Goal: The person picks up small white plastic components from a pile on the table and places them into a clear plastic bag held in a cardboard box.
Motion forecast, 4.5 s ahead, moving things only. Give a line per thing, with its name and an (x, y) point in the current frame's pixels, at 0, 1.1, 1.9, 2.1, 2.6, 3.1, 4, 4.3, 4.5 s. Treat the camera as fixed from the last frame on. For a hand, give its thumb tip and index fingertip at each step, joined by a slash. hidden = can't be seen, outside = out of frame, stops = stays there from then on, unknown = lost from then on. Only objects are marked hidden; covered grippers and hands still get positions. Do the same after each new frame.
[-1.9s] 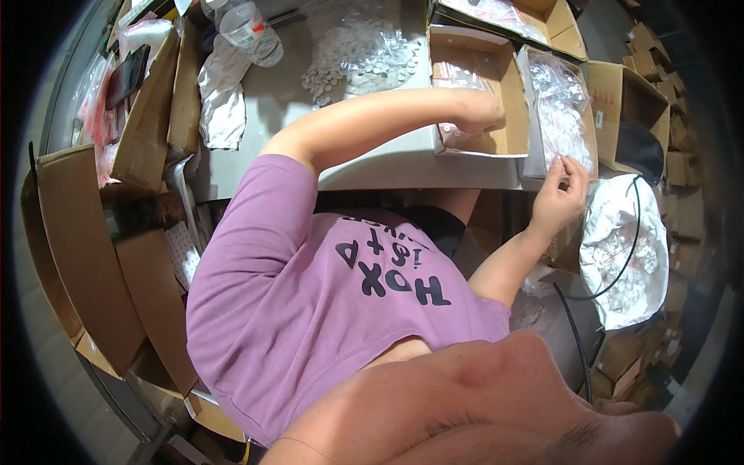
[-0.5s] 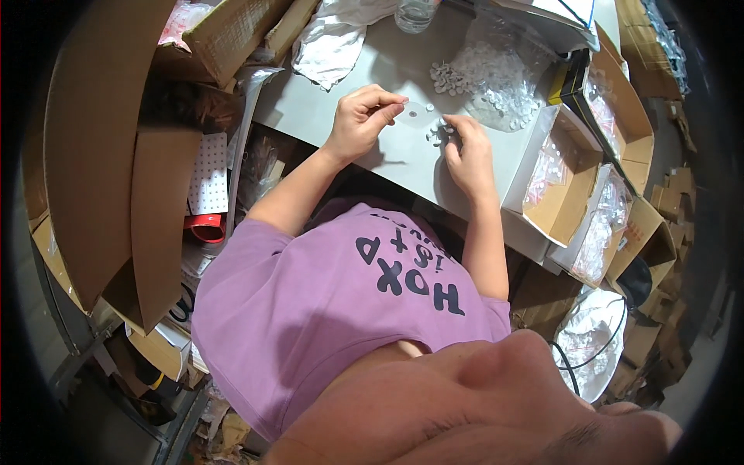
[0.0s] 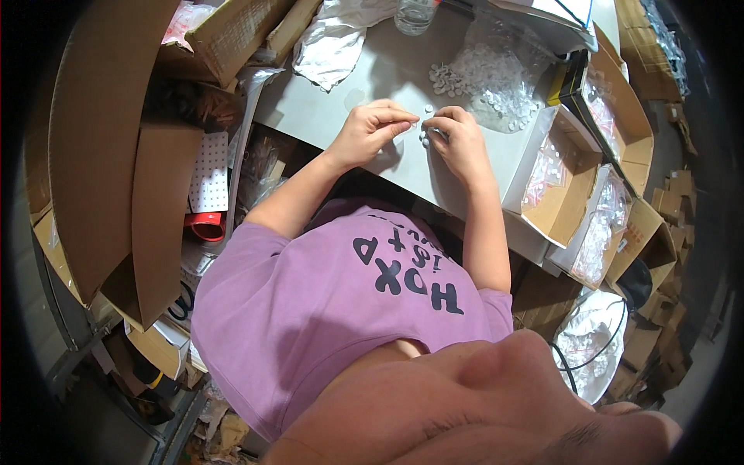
small clear zip bag: (410, 126) (454, 172) (463, 183) (462, 181) (464, 186) (492, 188) (584, 254) hidden hidden
handful of small white plastic components: (428, 136) (459, 172) (462, 179) (460, 179) (477, 183) (494, 188) hidden hidden hidden
left hand: (408, 128)/(413, 123) (473, 189)/(475, 180) (469, 213)/(468, 197) (469, 214)/(466, 195) (471, 218)/(468, 200) (489, 189)/(491, 183) (554, 168)/(557, 166) (565, 175)/(568, 171) (573, 150)/(576, 146)
right hand: (435, 134)/(430, 122) (466, 182)/(466, 173) (487, 199)/(472, 181) (492, 197)/(478, 179) (474, 201)/(475, 192) (494, 196)/(501, 194) (579, 256)/(583, 256) (556, 236)/(562, 236) (501, 213)/(508, 208)

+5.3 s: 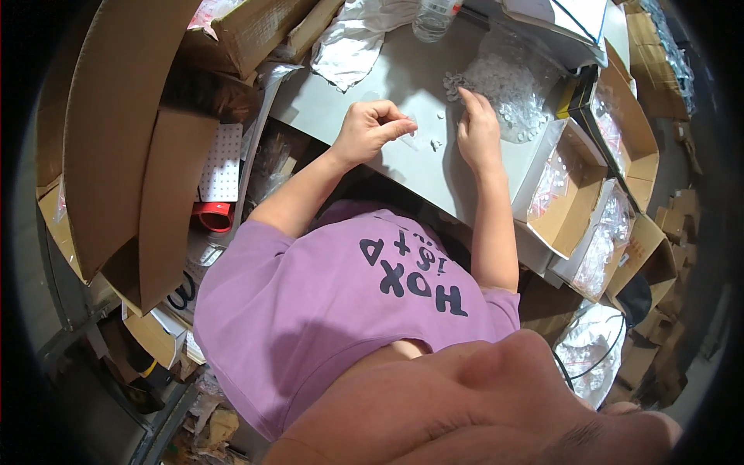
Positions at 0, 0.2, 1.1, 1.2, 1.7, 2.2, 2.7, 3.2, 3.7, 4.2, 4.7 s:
small clear zip bag: (409, 137) (412, 135) (408, 147) (413, 149) (459, 167) (468, 180) (491, 194) (610, 267) hidden hidden hidden
handful of small white plastic components: (457, 93) (451, 110) (432, 153) (438, 158) (460, 165) (467, 177) (490, 194) hidden hidden hidden hidden
left hand: (409, 126)/(411, 126) (415, 129)/(414, 130) (426, 165)/(404, 150) (432, 169)/(411, 153) (464, 187)/(473, 177) (479, 212)/(478, 196) (492, 191)/(489, 185) (553, 183)/(560, 176) (553, 161)/(554, 159) (561, 164)/(561, 160) (570, 174)/(578, 164)
right hand: (466, 118)/(461, 91) (464, 123)/(458, 101) (442, 162)/(436, 148) (446, 164)/(444, 152) (464, 173)/(462, 159) (468, 195)/(473, 185) (497, 197)/(501, 195) (604, 266)/(609, 269) (554, 235)/(561, 233) (465, 167)/(477, 150) (460, 123)/(472, 108)

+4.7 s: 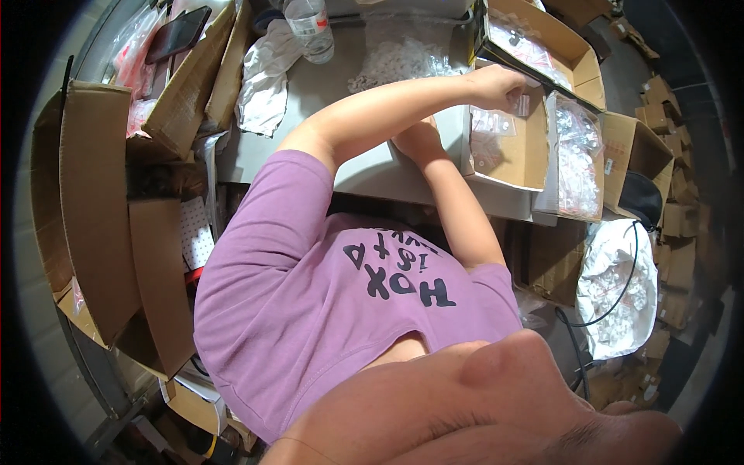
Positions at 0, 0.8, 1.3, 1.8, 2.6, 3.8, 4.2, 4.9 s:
small clear zip bag: (520, 103) (361, 140) (376, 153) (383, 157) (394, 154) (421, 168) (478, 167) hidden
handful of small white plastic components: hidden (396, 118) (404, 123) (405, 130) (407, 143) (420, 169) hidden hidden
left hand: (509, 112)/(512, 99) (360, 130)/(362, 131) (373, 146)/(374, 144) (384, 155)/(386, 149) (406, 162)/(393, 158) (421, 163)/(422, 159) (468, 148)/(467, 143) (508, 106)/(507, 105)
right hand: (386, 117)/(392, 99) (398, 139)/(403, 113) (402, 129)/(404, 115) (406, 133)/(405, 127) (412, 148)/(405, 138) (426, 168)/(433, 161) (484, 161)/(486, 157) (548, 186)/(551, 183)

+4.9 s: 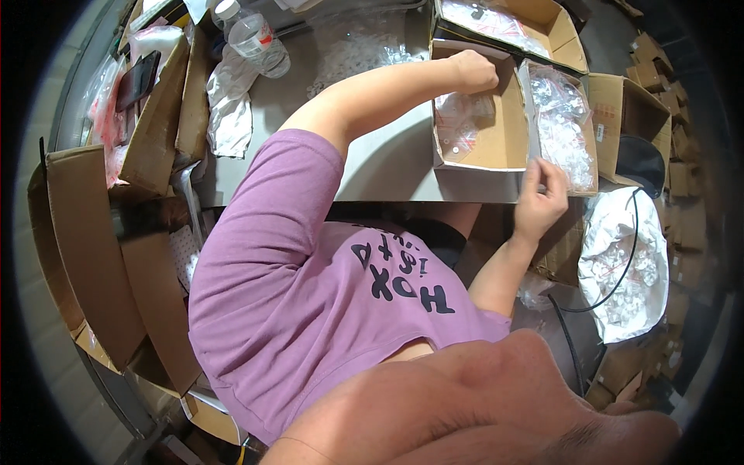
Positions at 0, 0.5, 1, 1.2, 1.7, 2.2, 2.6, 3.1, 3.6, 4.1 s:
small clear zip bag: hidden (367, 85) (326, 146) (333, 155) (344, 161) (356, 155) (367, 157) (375, 163) (420, 172) (583, 162)
handful of small white plastic components: hidden hidden (370, 121) (376, 123) (384, 125) (389, 139) (358, 152) (374, 161) hidden hidden
left hand: (482, 84)/(480, 83) (369, 69)/(368, 65) (323, 135)/(323, 141) (333, 140)/(330, 143) (347, 156)/(347, 156) (375, 162)/(359, 160) (385, 164)/(387, 153) (388, 188)/(394, 165) (416, 166)/(414, 161) (482, 110)/(493, 100)
right hand: (531, 164)/(534, 161) (387, 131)/(386, 106) (380, 131)/(369, 110) (382, 136)/(378, 112) (378, 126)/(378, 118) (393, 138)/(391, 132) (367, 156)/(362, 146) (384, 176)/(385, 167) (425, 171)/(430, 168) (584, 164)/(589, 163)

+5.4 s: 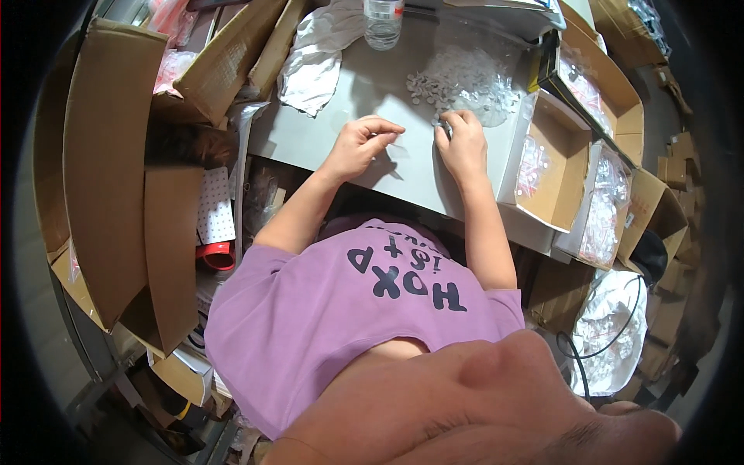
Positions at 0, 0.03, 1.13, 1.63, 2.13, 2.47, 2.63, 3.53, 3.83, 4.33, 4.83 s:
small clear zip bag: (395, 146) (396, 147) (426, 162) (442, 158) (456, 169) (474, 173) (473, 174) hidden hidden hidden hidden
handful of small white plastic components: (442, 123) (442, 125) (460, 145) (445, 156) (455, 167) hidden hidden hidden hidden hidden hidden
left hand: (394, 136)/(401, 133) (396, 137)/(402, 134) (435, 158)/(435, 154) (458, 176)/(466, 161) (466, 195)/(469, 178) (470, 172)/(469, 163) (472, 167)/(470, 165) (517, 155)/(521, 148) (531, 158)/(535, 154) (549, 168)/(558, 170) (474, 171)/(481, 166)
right hand: (440, 130)/(442, 119) (439, 129)/(442, 120) (462, 148)/(459, 142) (453, 164)/(452, 150) (463, 184)/(464, 173) (474, 177)/(482, 173) (478, 176)/(484, 171) (579, 224)/(583, 224) (496, 205)/(502, 201) (445, 148)/(458, 125) (433, 151)/(437, 122)

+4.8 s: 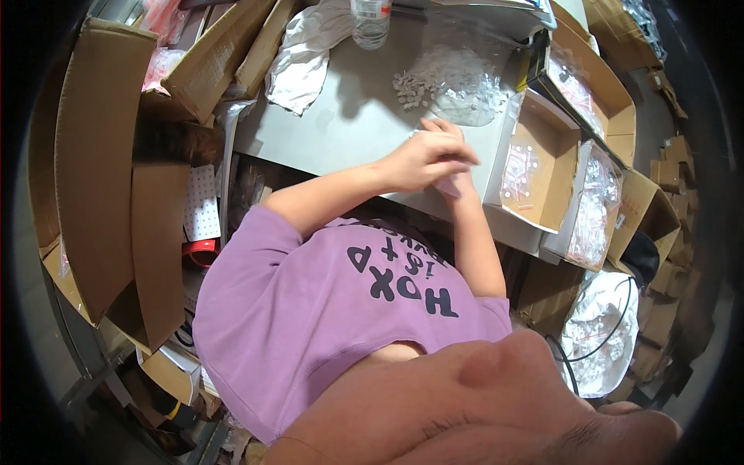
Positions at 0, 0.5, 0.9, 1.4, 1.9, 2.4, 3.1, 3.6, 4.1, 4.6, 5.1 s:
small clear zip bag: (449, 181) (395, 166) (398, 170) (415, 165) (414, 165) (425, 165) (451, 181) (469, 189) (581, 232) hidden hidden
small clear zip bag: hidden hidden hidden hidden hidden hidden hidden hidden hidden (545, 142) (373, 127)
handful of small white plastic components: hidden (429, 135) (437, 141) (451, 151) (446, 156) (425, 160) hidden hidden hidden hidden hidden
left hand: (461, 170)/(468, 165) (401, 157)/(399, 161) (404, 158)/(399, 162) (422, 160)/(423, 153) (428, 166)/(422, 162) (437, 176)/(442, 168) (447, 182)/(449, 152) (470, 183)/(464, 178) (514, 146)/(512, 143) (541, 136)/(545, 130) (375, 114)/(367, 121)
right hand: (421, 150)/(426, 121) (428, 143)/(428, 123) (434, 141)/(433, 134) (449, 152)/(449, 145) (450, 154)/(451, 148) (437, 167)/(432, 156) (447, 182)/(454, 175) (476, 192)/(478, 187) (574, 229)/(583, 229) (449, 159)/(452, 138) (425, 119)/(417, 96)

